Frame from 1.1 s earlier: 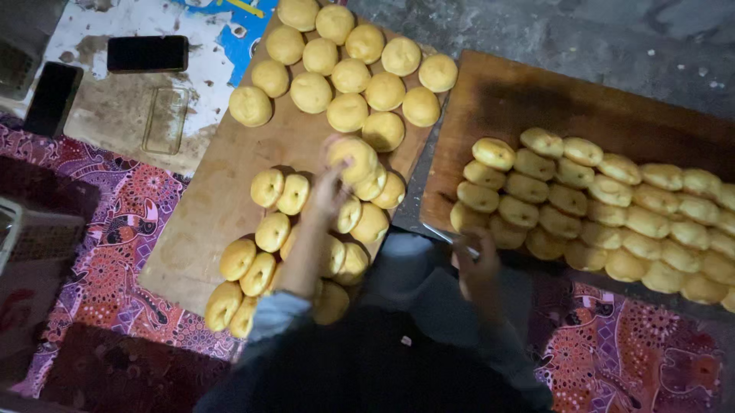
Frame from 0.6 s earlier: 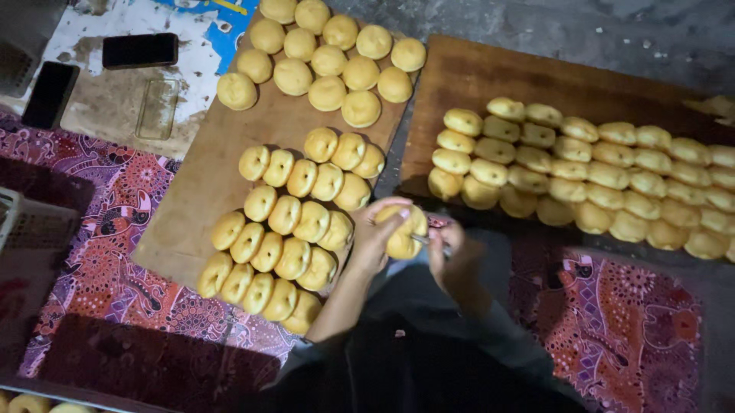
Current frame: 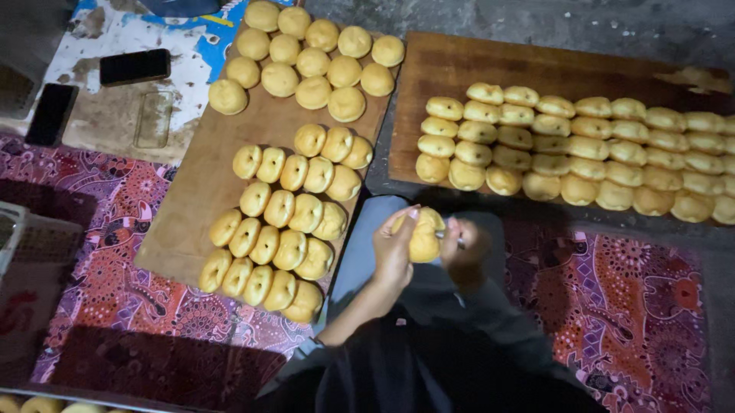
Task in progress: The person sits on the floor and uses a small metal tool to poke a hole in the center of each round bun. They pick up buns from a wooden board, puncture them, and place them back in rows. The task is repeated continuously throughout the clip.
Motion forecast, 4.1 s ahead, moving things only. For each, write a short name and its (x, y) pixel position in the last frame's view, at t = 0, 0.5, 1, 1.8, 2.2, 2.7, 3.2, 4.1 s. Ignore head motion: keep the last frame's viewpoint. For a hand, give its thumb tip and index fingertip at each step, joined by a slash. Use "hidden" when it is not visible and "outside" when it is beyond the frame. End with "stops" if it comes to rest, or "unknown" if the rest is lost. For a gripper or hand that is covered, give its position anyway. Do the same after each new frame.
small metal tool: (450, 237) (432, 231) (438, 207) (447, 173) (407, 181) (418, 218) (436, 224) (413, 192)
round golden bun: (420, 235) (405, 238) (337, 173) (284, 124) stops
round golden bun: (227, 96) (227, 96) (227, 96) (223, 89) (298, 108) (367, 210) (401, 230) (388, 199)
left hand: (412, 213)/(419, 208) (394, 216)/(399, 212) (342, 193)/(337, 151) (222, 90)/(201, 96) (288, 122)/(281, 117) (368, 201)/(373, 185) (400, 207)/(405, 202) (380, 184)/(386, 180)
right hand: (451, 217)/(455, 221) (419, 213)/(422, 223) (427, 171)/(431, 183) (462, 158)/(460, 168) (413, 170)/(416, 174) (423, 203)/(427, 209) (431, 204)/(433, 217) (403, 175)/(407, 187)

